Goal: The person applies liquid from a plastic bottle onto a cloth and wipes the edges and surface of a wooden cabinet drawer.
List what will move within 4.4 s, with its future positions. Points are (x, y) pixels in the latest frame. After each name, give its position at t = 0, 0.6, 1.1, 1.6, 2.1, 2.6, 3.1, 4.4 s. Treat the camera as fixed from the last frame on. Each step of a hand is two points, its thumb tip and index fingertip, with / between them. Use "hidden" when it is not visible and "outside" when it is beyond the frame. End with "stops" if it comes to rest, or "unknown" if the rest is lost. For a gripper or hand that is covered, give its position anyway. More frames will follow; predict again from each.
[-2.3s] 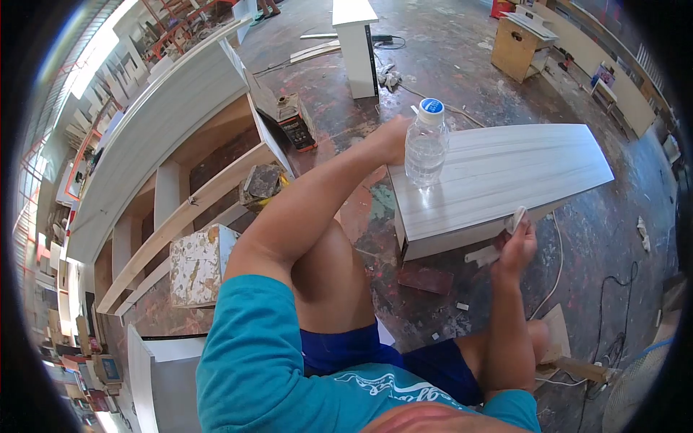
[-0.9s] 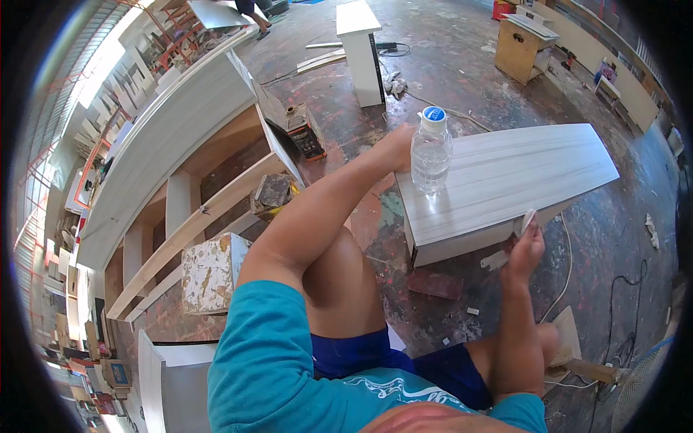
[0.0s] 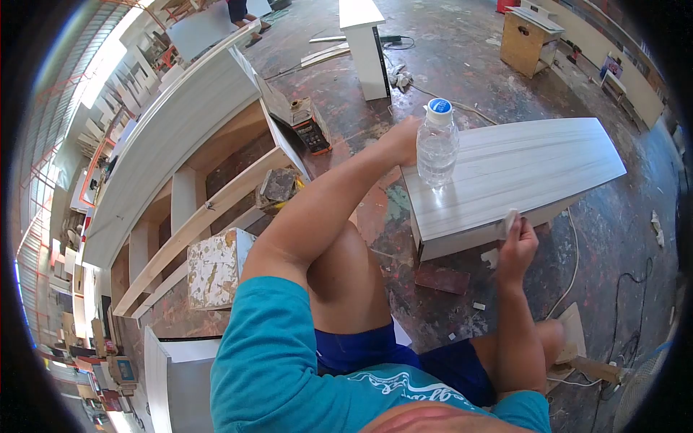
left hand: (439, 157)/(444, 141) (440, 156)/(444, 142) (439, 154)/(442, 143) (438, 149)/(441, 139) (433, 152)/(435, 142) (426, 152)/(427, 145) stops
right hand: (516, 213)/(504, 225) (529, 211)/(512, 216) (527, 213)/(511, 220) (534, 214)/(520, 209) (528, 213)/(514, 217) (522, 213)/(506, 221) (524, 213)/(508, 214) (509, 222)/(494, 217)

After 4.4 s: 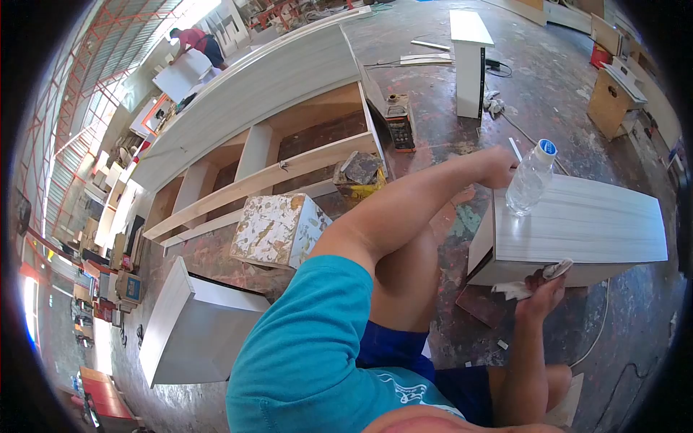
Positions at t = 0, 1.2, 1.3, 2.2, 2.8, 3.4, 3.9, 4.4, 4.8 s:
small white cloth rag: (557, 270) (581, 271) (588, 271) (578, 270) (583, 269) (578, 271) (591, 271) (585, 270) (554, 270)
right hand: (563, 270)/(551, 262) (587, 269)/(578, 263) (594, 269)/(585, 264) (587, 268)/(576, 261) (590, 267)/(582, 263) (583, 269)/(574, 265) (596, 273)/(592, 263) (596, 267)/(589, 263) (561, 265)/(546, 268)

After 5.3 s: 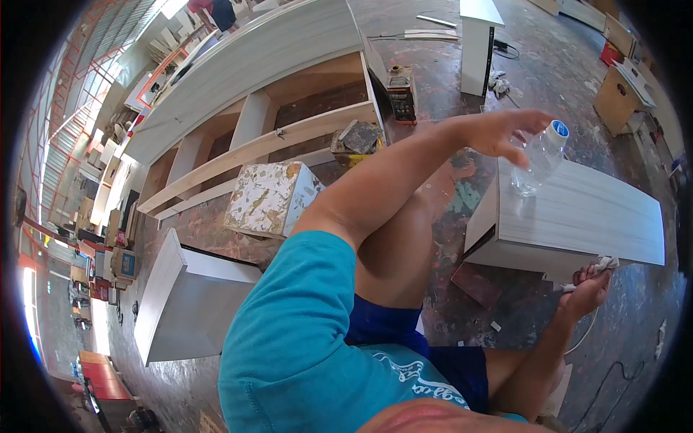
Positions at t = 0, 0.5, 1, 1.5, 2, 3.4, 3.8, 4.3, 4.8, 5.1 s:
clear plastic bottle with blue-topped cap: (540, 159) (562, 183) (563, 209) (559, 209) (557, 207) (558, 212) stops
small white cloth rag: (603, 265) (584, 250) (575, 244) (571, 241) stops
left hand: (537, 167)/(554, 131) (542, 192)/(573, 162) (544, 179)/(581, 194) (558, 189)/(574, 199) stops
right hand: (608, 268)/(598, 261) (583, 253)/(585, 243) (575, 246)/(574, 237) (560, 251)/(567, 237) (549, 249)/(565, 235) stops

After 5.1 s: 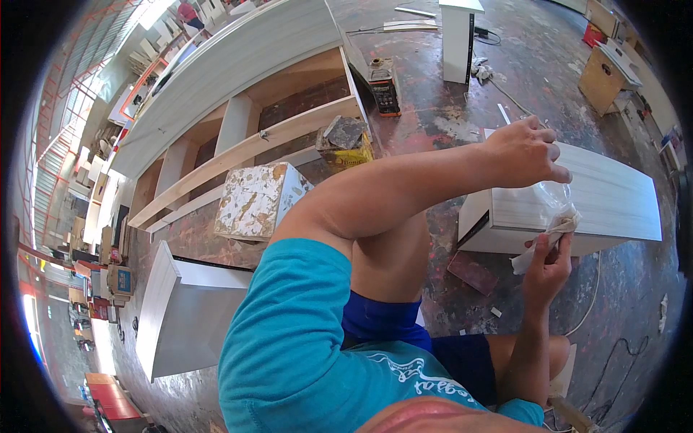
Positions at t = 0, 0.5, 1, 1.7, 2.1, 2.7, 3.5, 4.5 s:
right hand: (544, 236)/(559, 220) (545, 236)/(557, 222) (547, 236)/(560, 221) (560, 237)/(571, 219) (557, 236)/(568, 221) (556, 236)/(567, 219) (555, 237)/(567, 220) (561, 236)/(569, 219)

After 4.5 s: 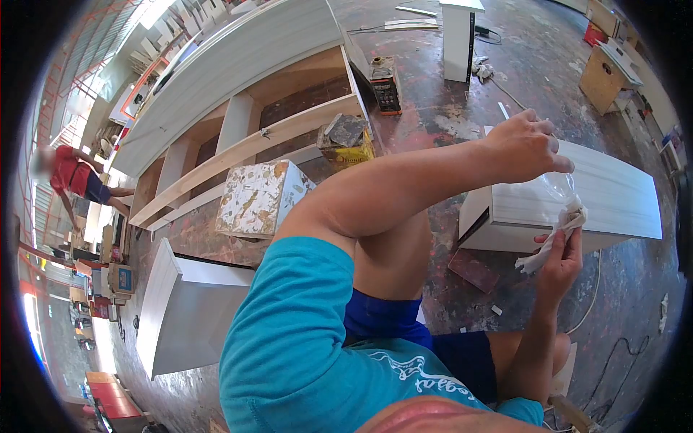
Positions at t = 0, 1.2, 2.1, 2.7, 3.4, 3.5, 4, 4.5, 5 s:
clear plastic bottle with blue-topped cap: (558, 185) (559, 185) (559, 188) (563, 139) (561, 133) (561, 133) (560, 131) stops
small white cloth rag: (571, 219) (571, 219) (571, 220) (599, 230) (571, 224) stops
left hand: (548, 166)/(564, 170) (550, 165)/(566, 171) (540, 180)/(564, 171) (559, 176)/(557, 119) (555, 181)/(556, 110) (554, 181)/(557, 110) (552, 181)/(556, 106) (551, 180)/(554, 103) (549, 178)/(550, 103)
right hand: (562, 231)/(569, 214) (562, 231)/(571, 214) (562, 231)/(572, 213) (595, 246)/(608, 224) (565, 247)/(585, 217) stops

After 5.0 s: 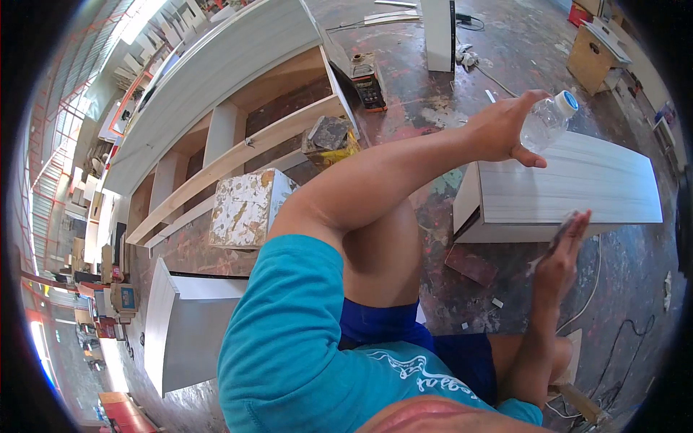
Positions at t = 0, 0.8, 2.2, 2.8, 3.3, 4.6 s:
left hand: (543, 176)/(540, 94) (536, 163)/(524, 88) stops

